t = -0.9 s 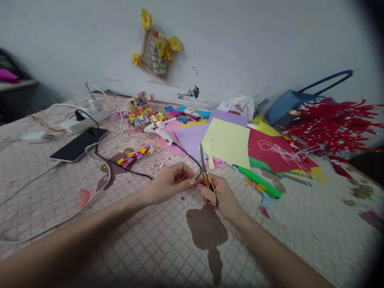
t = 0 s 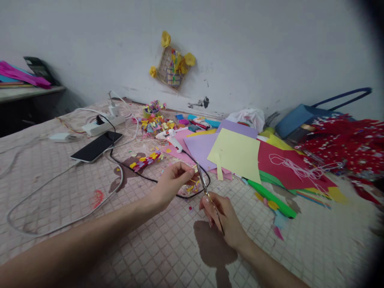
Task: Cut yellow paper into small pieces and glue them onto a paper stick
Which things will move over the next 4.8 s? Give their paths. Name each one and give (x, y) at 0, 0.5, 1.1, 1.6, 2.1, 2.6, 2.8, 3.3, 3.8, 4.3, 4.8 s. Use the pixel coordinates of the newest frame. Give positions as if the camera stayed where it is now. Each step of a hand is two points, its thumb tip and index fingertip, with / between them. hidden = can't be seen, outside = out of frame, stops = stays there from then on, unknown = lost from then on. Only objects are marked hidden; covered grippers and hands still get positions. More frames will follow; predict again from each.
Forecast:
gold-handled scissors: (208, 196) (205, 196) (205, 196) (207, 195) (209, 194) (221, 184) (222, 183) (217, 184) stops
small yellow paper cutout: (196, 169) (194, 168) (193, 168) (194, 168) (194, 170) (172, 147) (167, 158) (178, 179) (184, 192) stops
left hand: (195, 171)/(192, 174) (194, 170)/(192, 174) (194, 172)/(192, 175) (196, 171)/(193, 174) (195, 171)/(193, 174) (171, 147)/(168, 149) (168, 157)/(165, 160) (179, 179)/(176, 182) (182, 191)/(182, 196) (186, 194)/(184, 195) (188, 194)/(185, 197)
right hand: (203, 196)/(203, 211) (200, 198)/(201, 212) (200, 198)/(202, 212) (203, 198)/(207, 213) (206, 197)/(207, 213) (219, 191)/(227, 197) (223, 191)/(227, 191) (223, 185)/(221, 185) (187, 193)/(183, 193) (191, 192)/(189, 196) (190, 194)/(187, 199)

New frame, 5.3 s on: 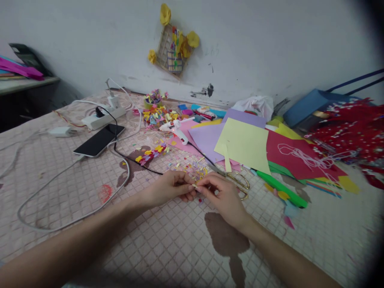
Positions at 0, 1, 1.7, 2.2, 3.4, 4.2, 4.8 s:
small yellow paper cutout: (194, 186) (202, 181) (201, 182) (200, 180) (190, 203) (190, 207) (190, 207)
left hand: (198, 189)/(197, 190) (186, 179)/(190, 181) (188, 180)/(190, 182) (189, 179)/(192, 181) (176, 165)/(177, 165) (176, 166)/(177, 167) (198, 182)/(196, 182)
right hand: (199, 187)/(197, 191) (205, 182)/(201, 183) (205, 182)/(202, 184) (201, 182)/(200, 186) (194, 206)/(191, 202) (196, 198)/(192, 199) (199, 183)/(199, 186)

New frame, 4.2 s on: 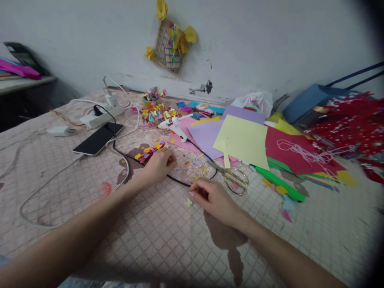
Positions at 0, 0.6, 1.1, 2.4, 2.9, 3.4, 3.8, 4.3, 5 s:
small yellow paper cutout: hidden (195, 177) hidden (203, 170) (201, 172) (200, 174) (202, 176) (197, 179) (196, 181)
left hand: (175, 163)/(176, 164) (197, 178)/(194, 178) (185, 167)/(187, 169) (200, 172)/(203, 175) (201, 172)/(197, 170) (201, 174)/(197, 169) (201, 174)/(198, 174) (198, 180)/(195, 182) (196, 181)/(192, 184)
right hand: (194, 193)/(191, 195) (197, 179)/(198, 182) (206, 172)/(204, 171) (204, 171)/(206, 175) (203, 174)/(204, 176) (202, 176)/(204, 179) (202, 177)/(203, 179) (200, 182)/(200, 184) (212, 172)/(210, 175)

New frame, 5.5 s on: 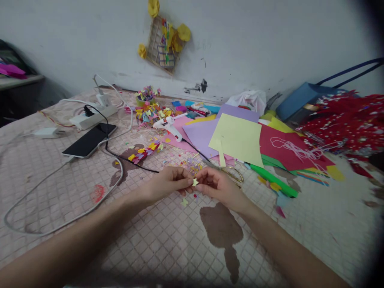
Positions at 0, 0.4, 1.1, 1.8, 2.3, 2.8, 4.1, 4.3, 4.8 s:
gold-handled scissors: (231, 174) (231, 174) (223, 171) (224, 164) (211, 170) (210, 170) (193, 185) stops
small yellow paper cutout: (195, 182) (195, 181) (193, 177) (192, 178) (196, 183) (193, 174) (183, 160) stops
left hand: (196, 182)/(194, 185) (197, 182)/(196, 188) (195, 178)/(191, 183) (195, 178)/(191, 183) (200, 184)/(195, 189) (194, 176)/(191, 180) (183, 164)/(181, 167) stops
right hand: (198, 188)/(196, 181) (197, 183)/(200, 185) (224, 176)/(230, 175) (210, 177)/(209, 173) (197, 179)/(200, 185) (202, 175)/(202, 186) (192, 188)/(199, 203) stops

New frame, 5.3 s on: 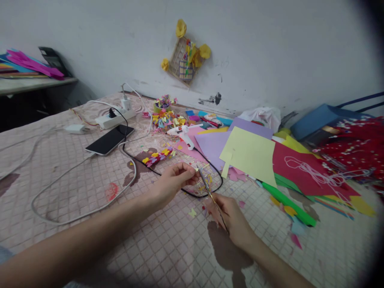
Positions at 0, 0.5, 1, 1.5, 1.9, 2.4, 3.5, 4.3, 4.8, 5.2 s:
gold-handled scissors: (211, 196) (216, 197) (217, 198) (217, 198) (233, 180) (227, 187) (218, 197) (218, 197) (225, 190) (227, 181)
small yellow paper cutout: (197, 168) (197, 172) (197, 173) (197, 172) (200, 181) (199, 178) (198, 175) (198, 174) (197, 173) (199, 176)
left hand: (197, 172)/(194, 175) (198, 174)/(194, 177) (197, 174)/(194, 176) (198, 174)/(194, 176) (202, 182)/(196, 184) (199, 178)/(195, 181) (198, 175)/(193, 178) (199, 175)/(193, 178) (199, 174)/(192, 176) (199, 176)/(195, 180)
right hand: (205, 199)/(212, 214) (212, 200)/(218, 217) (211, 201)/(220, 218) (210, 201)/(220, 218) (228, 185)/(237, 192) (221, 191)/(223, 198) (215, 201)/(224, 212) (213, 203)/(225, 212) (218, 194)/(224, 203) (225, 188)/(233, 192)

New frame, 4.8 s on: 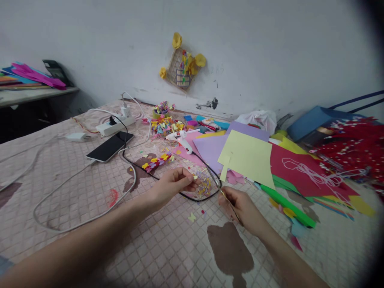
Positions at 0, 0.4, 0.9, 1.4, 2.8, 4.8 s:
gold-handled scissors: (223, 193) (225, 184) (231, 177) (227, 182) (227, 177) (227, 177)
small yellow paper cutout: (195, 177) (197, 180) (199, 185) (201, 191) (197, 191) (192, 207)
left hand: (197, 178)/(191, 180) (197, 180)/(193, 184) (200, 185)/(196, 189) (197, 191)/(197, 195) (192, 186)/(196, 190) unknown
right hand: (217, 198)/(223, 207) (223, 191)/(232, 195) (232, 187)/(234, 181) (232, 181)/(231, 176) (233, 193)/(226, 189) (223, 195)/(218, 196)

